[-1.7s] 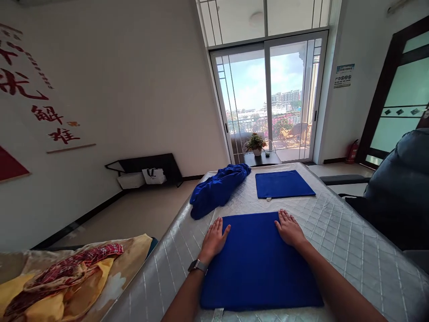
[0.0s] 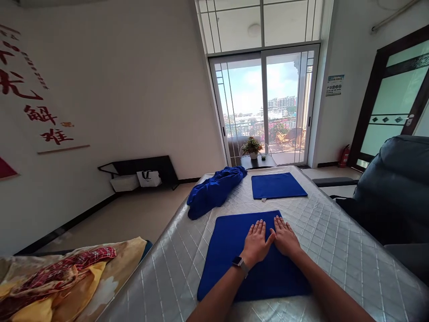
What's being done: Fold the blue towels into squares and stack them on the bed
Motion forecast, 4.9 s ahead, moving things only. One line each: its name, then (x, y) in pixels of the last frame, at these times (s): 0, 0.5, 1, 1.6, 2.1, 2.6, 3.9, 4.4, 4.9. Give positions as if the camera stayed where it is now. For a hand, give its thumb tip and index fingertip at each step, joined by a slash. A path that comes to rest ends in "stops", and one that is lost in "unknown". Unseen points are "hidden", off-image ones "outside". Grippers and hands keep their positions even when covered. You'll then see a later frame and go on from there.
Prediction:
blue towel: (251, 253) (251, 253) (251, 253) (251, 253) (251, 253) (250, 255) hidden hidden (288, 228)
left hand: (273, 235)/(268, 223) (225, 237)/(216, 228) (225, 236)/(214, 228) (270, 263)/(267, 241) (208, 287)/(205, 265) (210, 306)/(213, 300) unknown
right hand: (271, 230)/(275, 219) (271, 230)/(275, 219) (273, 248)/(277, 233) (275, 249)/(278, 233) (280, 256)/(274, 246) (309, 300)/(301, 295) unknown

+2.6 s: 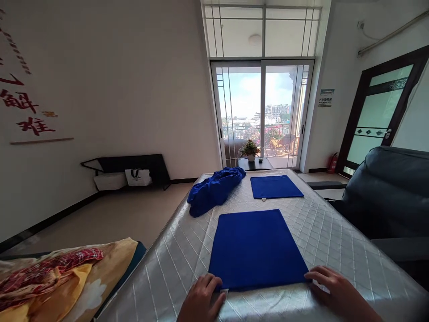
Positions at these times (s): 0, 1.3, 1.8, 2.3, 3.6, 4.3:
blue towel: (255, 248) hidden hidden (296, 216) (274, 184) (275, 185)

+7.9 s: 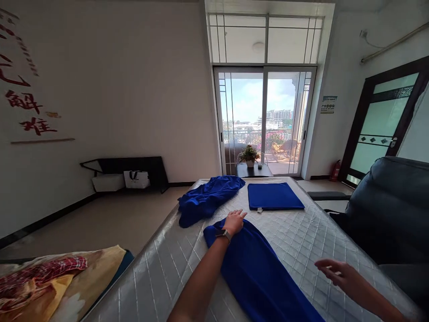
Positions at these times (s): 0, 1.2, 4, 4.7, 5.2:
blue towel: (258, 271) (181, 310) (257, 267) stops
left hand: (241, 223)/(246, 217) (83, 269)/(99, 258) (173, 267)/(181, 258) (194, 238)/(193, 229) (192, 239)/(190, 230)

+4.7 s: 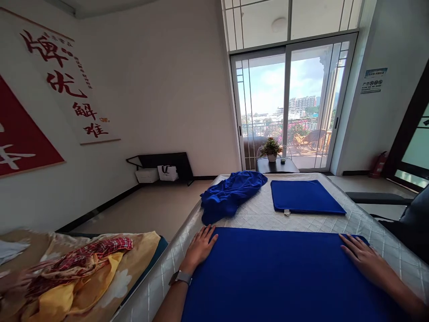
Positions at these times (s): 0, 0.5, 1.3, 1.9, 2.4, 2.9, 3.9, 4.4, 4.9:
blue towel: (285, 276) (285, 276) (292, 280) (292, 282) (291, 286) (290, 292) stops

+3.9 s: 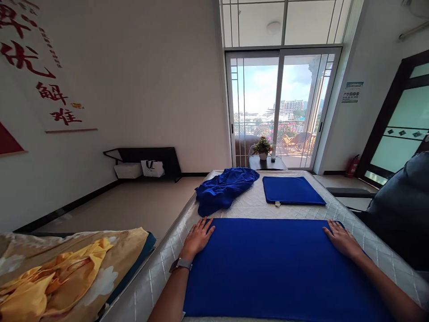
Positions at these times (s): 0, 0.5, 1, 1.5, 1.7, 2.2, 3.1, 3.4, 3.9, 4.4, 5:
right hand: (325, 230)/(327, 221) (329, 229)/(333, 221) (301, 225)/(300, 216) (275, 231)/(278, 220) (316, 230)/(320, 220) (329, 228)/(334, 221) (302, 235)/(304, 221) (246, 271)/(253, 248) (356, 277)/(356, 259) (338, 268)/(337, 250) (289, 255)/(290, 239)

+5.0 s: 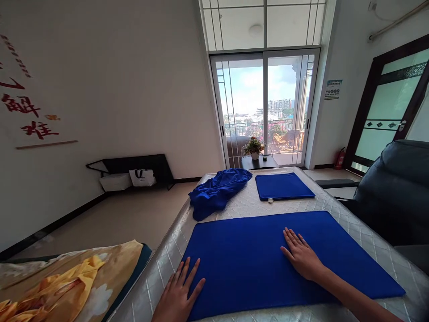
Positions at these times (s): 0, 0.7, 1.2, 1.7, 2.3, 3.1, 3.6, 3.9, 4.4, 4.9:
blue towel: (271, 260) (271, 260) (271, 260) (271, 260) (278, 255) (277, 259) (268, 261) (265, 263) (246, 262) (232, 266)
right hand: (282, 247)/(282, 232) (296, 230)/(295, 218) (303, 222)/(304, 213) (326, 209)/(320, 210) (326, 209)/(325, 210) unknown

